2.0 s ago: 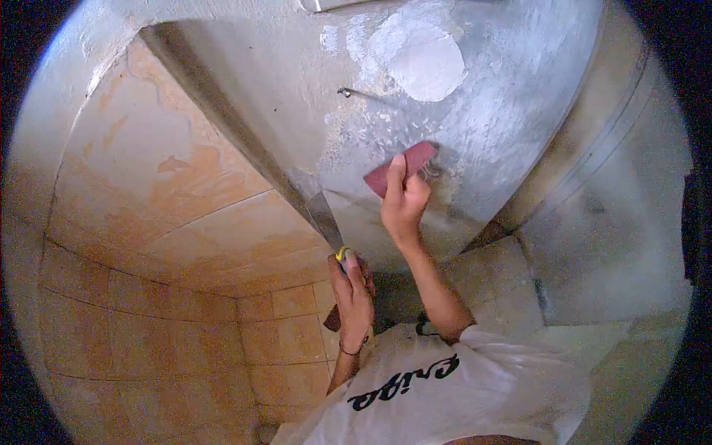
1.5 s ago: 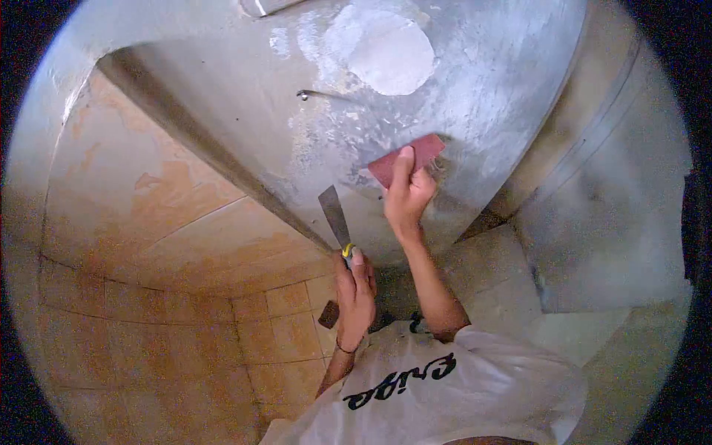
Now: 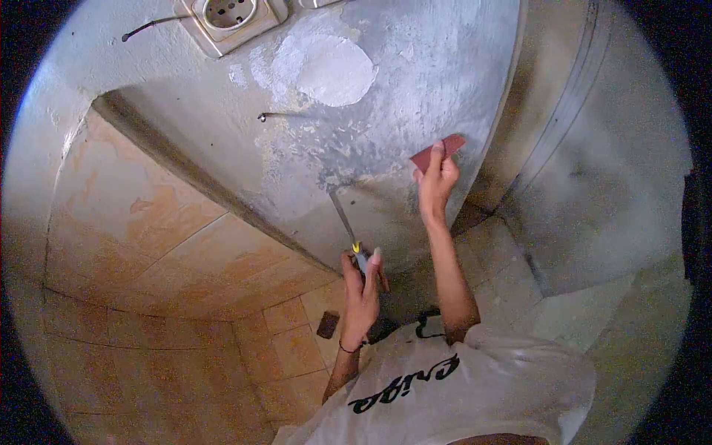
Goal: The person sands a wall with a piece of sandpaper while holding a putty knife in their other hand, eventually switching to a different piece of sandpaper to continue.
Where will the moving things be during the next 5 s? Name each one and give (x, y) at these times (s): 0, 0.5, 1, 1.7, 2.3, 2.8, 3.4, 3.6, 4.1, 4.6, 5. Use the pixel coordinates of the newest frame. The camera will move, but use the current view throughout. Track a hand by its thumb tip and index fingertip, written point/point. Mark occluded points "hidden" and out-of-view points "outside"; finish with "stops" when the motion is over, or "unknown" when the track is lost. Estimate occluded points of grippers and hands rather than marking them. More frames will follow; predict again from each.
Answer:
reddish-brown sandpaper: (437, 151) (443, 147) (476, 136) (481, 132) (473, 149) (476, 137) stops
putty knife with grey and yellow handle: (355, 241) (398, 228) (425, 212) (410, 219) (416, 228) (427, 219) (425, 216) (429, 217) (425, 217) (427, 215) (431, 221)
left hand: (374, 257)/(367, 257) (421, 237)/(413, 242) (445, 215)/(440, 222) (431, 225)/(426, 231) (436, 234)/(427, 238) (446, 226)/(439, 231) (444, 222)/(439, 227) (446, 222)/(440, 227) (443, 222)/(436, 229) (446, 221)/(441, 227) (448, 226)/(442, 232)
right hand: (437, 145)/(424, 164) (442, 141)/(434, 164) (468, 136)/(460, 155) (483, 126)/(470, 143) (476, 144)/(464, 159) (481, 133)/(469, 151) (481, 132)/(469, 149) (479, 133)/(467, 149) (479, 136)/(468, 152) (483, 133)/(469, 146) (480, 134)/(464, 145)

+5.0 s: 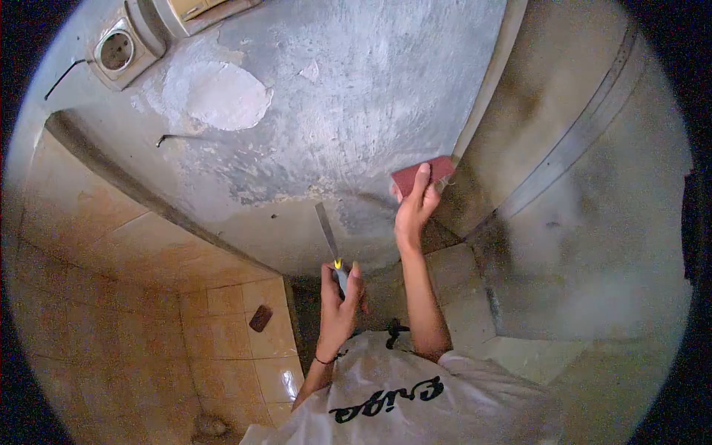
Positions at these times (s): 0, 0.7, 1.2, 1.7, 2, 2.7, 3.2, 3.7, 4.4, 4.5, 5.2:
reddish-brown sandpaper: (423, 175) (422, 178) (416, 187) (415, 191) (414, 193) (413, 194) (412, 194) (406, 187) (387, 194) (384, 196) (369, 197)
putty knife with grey and yellow handle: (336, 258) (332, 259) (324, 261) (327, 258) (327, 256) (330, 258) (331, 257) (330, 254) (318, 258) stops
left hand: (353, 269)/(347, 272) (351, 273)/(347, 276) (342, 273)/(336, 280) (343, 272)/(338, 276) (344, 272)/(337, 273) (347, 271)/(341, 276) (348, 267)/(341, 271) (348, 269)/(342, 274) (335, 271)/(329, 277) stops
right hand: (427, 170)/(408, 178) (429, 177)/(408, 182) (420, 182)/(404, 181) (423, 184)/(403, 184) (419, 186)/(405, 182) (417, 186)/(400, 188) (421, 189)/(406, 185) (406, 185)/(389, 188) (393, 190)/(375, 194) (388, 194)/(371, 198) (369, 194)/(357, 205)

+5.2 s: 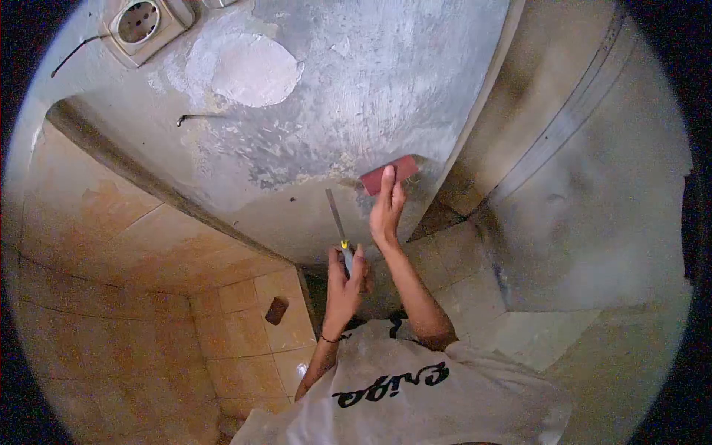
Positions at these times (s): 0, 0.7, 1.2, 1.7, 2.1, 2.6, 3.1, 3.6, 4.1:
reddish-brown sandpaper: (388, 174) (392, 170) (395, 172) (405, 151) (405, 143) (409, 132) (413, 147) (449, 138) (445, 121)
putty knife with grey and yellow handle: (344, 239) (343, 240) (343, 241) (349, 235) (342, 236) (351, 235) (365, 232) (376, 221) (370, 221)
left hand: (359, 250)/(352, 255) (361, 250)/(356, 255) (361, 252)/(356, 256) (367, 249)/(362, 254) (360, 246)/(356, 251) (370, 245)/(365, 251) (385, 243)/(378, 247) (395, 230)/(389, 234) (390, 231)/(384, 235)
right hand: (389, 170)/(376, 182) (392, 164)/(376, 167) (397, 164)/(380, 175) (409, 144)/(389, 160) (408, 136)/(388, 157) (414, 130)/(391, 148) (409, 144)/(402, 159) (436, 131)/(427, 148) (447, 123)/(434, 139)

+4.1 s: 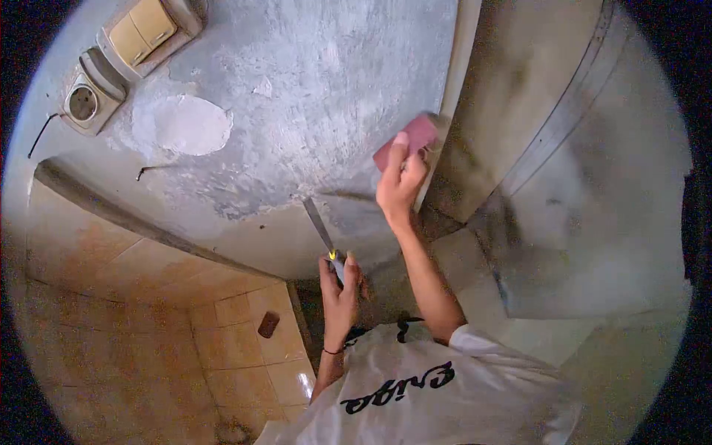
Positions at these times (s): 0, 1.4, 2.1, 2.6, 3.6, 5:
reddish-brown sandpaper: (404, 141) (366, 178) (345, 181) (412, 148) (390, 110) (418, 117)
putty knife with grey and yellow handle: (330, 249) (291, 286) (306, 273) (324, 263) (326, 249) (321, 252)
left hand: (349, 260)/(346, 263) (307, 298)/(304, 302) (324, 284)/(321, 289) (342, 276)/(336, 281) (347, 263)/(340, 268) (340, 265)/(334, 271)
right hand: (405, 144)/(394, 162) (366, 172)/(360, 194) (335, 186)/(340, 196) (410, 143)/(397, 163) (387, 109)/(386, 135) (411, 111)/(403, 136)

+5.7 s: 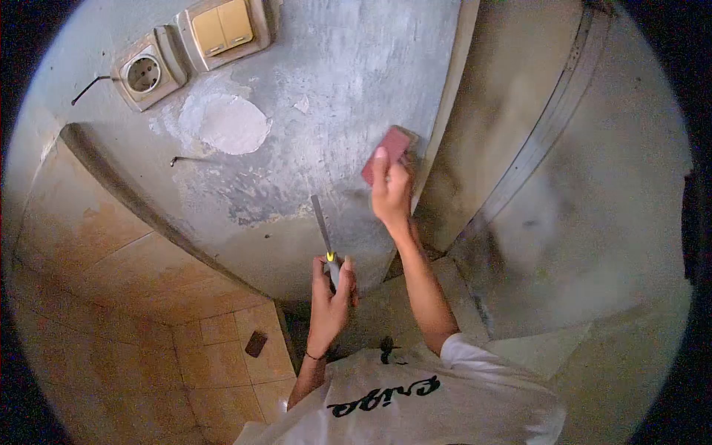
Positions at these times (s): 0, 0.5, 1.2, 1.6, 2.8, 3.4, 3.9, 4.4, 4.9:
reddish-brown sandpaper: (386, 154) (363, 158) (360, 156) (333, 167) (354, 166) (335, 174) (336, 174) (375, 181) (404, 173)
putty knife with grey and yellow handle: (329, 251) (314, 261) (297, 268) (299, 267) (312, 269) (288, 280) (284, 276) (283, 277) (305, 262)
left hand: (348, 263)/(342, 268) (332, 274)/(328, 276) (313, 280)/(309, 284) (314, 280)/(309, 284) (330, 276)/(326, 280) (304, 290)/(301, 295) (301, 290)/(297, 292) (299, 292)/(295, 294) (323, 276)/(318, 282)
right hand: (378, 151)/(377, 170) (350, 158)/(348, 182) (346, 157)/(346, 180) (325, 166)/(333, 183) (345, 166)/(344, 185) (321, 177)/(323, 193) (331, 169)/(327, 192) (377, 175)/(369, 199) (404, 167)/(394, 189)

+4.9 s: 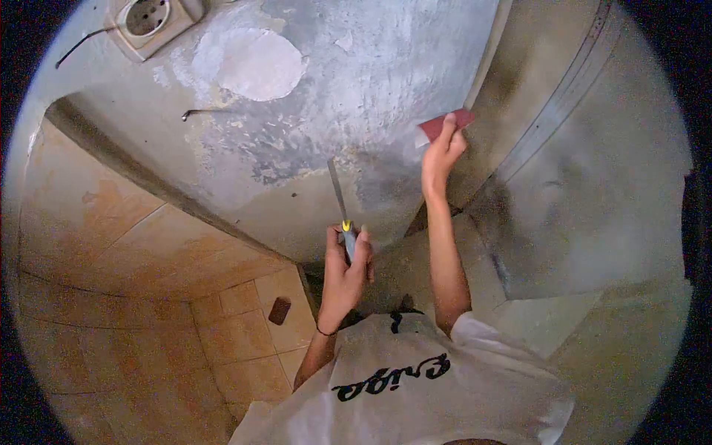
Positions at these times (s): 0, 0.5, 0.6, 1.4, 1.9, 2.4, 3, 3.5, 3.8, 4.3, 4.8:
reddish-brown sandpaper: (446, 123) (455, 103) (458, 99) (475, 63) (471, 48) (473, 39) (455, 32) (447, 46) (446, 44) (444, 43) (400, 61)
putty knife with grey and yellow handle: (345, 220) (374, 206) (378, 205) (387, 205) (384, 206) (376, 209) (370, 209) (370, 204) (368, 204) (352, 206) (336, 215)
left hand: (366, 235)/(359, 242) (398, 218)/(386, 212) (398, 216)/(392, 223) (411, 217)/(402, 215) (405, 219)/(397, 227) (398, 224)/(390, 230) (393, 223)/(383, 230) (391, 219)/(382, 226) (389, 219)/(380, 225) (375, 219)/(366, 226) (359, 230)/(351, 236)
right hand: (446, 117)/(435, 140) (456, 96)/(444, 120) (457, 91)/(445, 115) (474, 52)/(464, 77) (469, 37)/(460, 63) (473, 29)/(463, 55) (470, 21)/(460, 46) (446, 36)/(444, 64) (442, 33)/(437, 62) (443, 32)/(435, 66) (391, 54)/(389, 90)

